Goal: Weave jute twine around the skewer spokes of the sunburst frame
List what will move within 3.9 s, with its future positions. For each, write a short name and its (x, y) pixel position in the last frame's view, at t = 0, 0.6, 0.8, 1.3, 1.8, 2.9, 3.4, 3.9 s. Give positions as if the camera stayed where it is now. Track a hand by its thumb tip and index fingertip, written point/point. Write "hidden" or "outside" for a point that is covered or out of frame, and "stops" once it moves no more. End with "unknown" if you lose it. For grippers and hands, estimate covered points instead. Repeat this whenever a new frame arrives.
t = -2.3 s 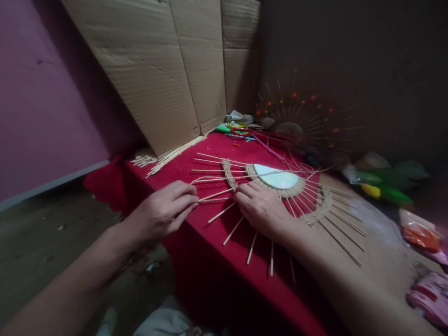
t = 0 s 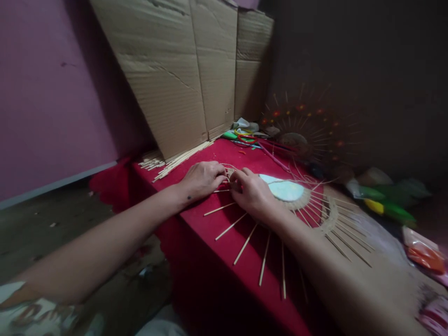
jute twine strand: (228, 171) (218, 171) (204, 175) (195, 174) (205, 163) (207, 157) (224, 145) (220, 153)
left hand: (224, 176)/(225, 177) (215, 175)/(215, 177) (203, 175)/(202, 177) (196, 181)/(195, 184) (201, 163)/(205, 168) (207, 158)/(206, 162) (219, 153)/(223, 157) (217, 156)/(220, 159)
right hand: (235, 187)/(230, 184) (230, 186)/(229, 188) (231, 187)/(229, 190) (230, 187)/(229, 190) (229, 195)/(226, 199) (229, 196)/(225, 200) (228, 198)/(225, 201) (236, 184)/(232, 186)

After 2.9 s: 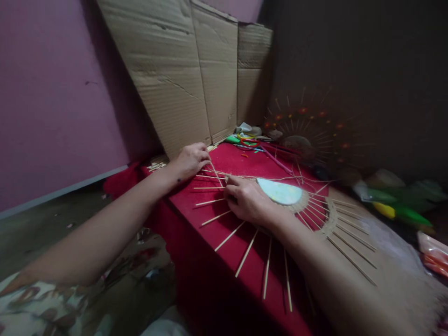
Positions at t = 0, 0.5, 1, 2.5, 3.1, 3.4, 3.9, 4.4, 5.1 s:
skewer sunburst frame: (279, 205) (278, 204) (275, 201) (289, 206) (288, 207) stops
jute twine strand: (210, 161) (226, 148) (223, 156) (214, 159) (214, 154) (225, 150) (223, 155) (207, 168) (209, 172)
left hand: (210, 161)/(209, 165) (222, 157)/(226, 160) (220, 160)/(224, 162) (213, 162)/(210, 165) (213, 160)/(209, 162) (225, 157)/(222, 158) (221, 161)/(218, 163) (204, 173)/(203, 180) (202, 177)/(205, 183)
right hand: (231, 198)/(227, 202) (230, 199)/(227, 203) (237, 186)/(234, 188) (237, 172)/(235, 176) (236, 173)/(233, 177) (230, 179)/(229, 183) (230, 181)/(228, 184) (232, 180)/(230, 183) (234, 178)/(232, 183)

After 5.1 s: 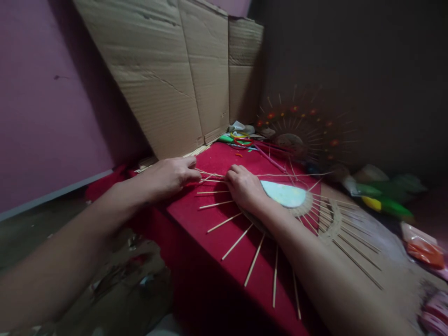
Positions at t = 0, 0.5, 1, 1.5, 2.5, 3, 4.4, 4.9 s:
jute twine strand: (202, 174) (202, 176) (203, 177) (244, 173) (240, 170) (240, 170) (234, 178) (229, 181)
left hand: (196, 179)/(199, 186) (197, 183)/(199, 185) (198, 183)/(197, 189) (241, 179)/(236, 187) (214, 156)/(213, 148) (225, 178)/(222, 181) (232, 186)/(232, 183) (226, 189)/(224, 192)
right hand: (228, 179)/(227, 184) (229, 179)/(227, 183) (228, 180)/(226, 184) (227, 185)/(226, 179) (241, 165)/(242, 174) (241, 166)/(242, 173) (230, 185)/(233, 193) (222, 199)/(228, 202)

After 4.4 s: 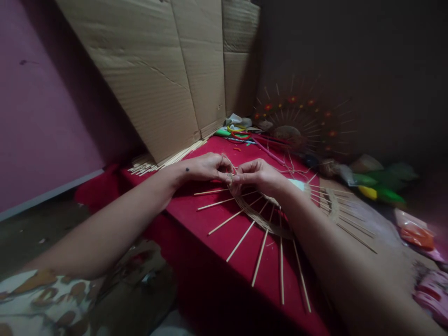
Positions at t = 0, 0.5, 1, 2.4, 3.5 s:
skewer sunburst frame: (280, 201) (284, 202) (283, 203) (287, 206) (290, 201)
jute twine strand: (234, 174) (230, 177) (203, 186) (277, 188) (264, 202)
left hand: (232, 182)/(231, 179) (228, 185)/(226, 189) (200, 197)/(199, 199) (266, 197)/(273, 191) (244, 197)/(242, 191)
right hand: (232, 181)/(235, 189) (224, 196)/(230, 198) (225, 193)/(219, 190) (233, 206)/(233, 208) (274, 195)/(262, 208)

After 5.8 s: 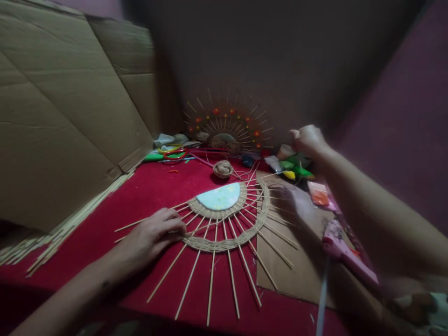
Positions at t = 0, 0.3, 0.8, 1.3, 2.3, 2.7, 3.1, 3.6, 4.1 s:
jute twine strand: hidden (239, 182) (208, 226) (200, 259) (185, 314) (181, 325) (208, 302) (235, 251) (235, 253)
left hand: (182, 232)/(183, 237) (184, 233)/(185, 237) (187, 236)/(187, 238) (180, 241)/(185, 239) (189, 252)/(187, 246) (190, 254)/(187, 245) (190, 253)/(187, 246) (188, 252)/(187, 242) (218, 258)/(225, 254)

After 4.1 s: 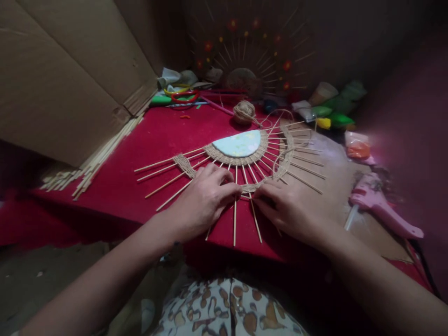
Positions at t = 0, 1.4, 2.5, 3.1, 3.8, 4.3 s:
jute twine strand: (252, 195) (270, 237) (256, 247) (265, 240) (275, 229) (282, 193)
left hand: (237, 197)/(243, 195) (235, 201)/(239, 204) (233, 198)/(236, 201) (234, 198)/(235, 201) (233, 196)/(235, 199) (233, 195)/(237, 196)
right hand: (257, 198)/(254, 201) (284, 240)/(281, 252) (269, 259)/(266, 266) (284, 255)/(270, 248) (290, 237)/(282, 242) (291, 193)/(288, 195)

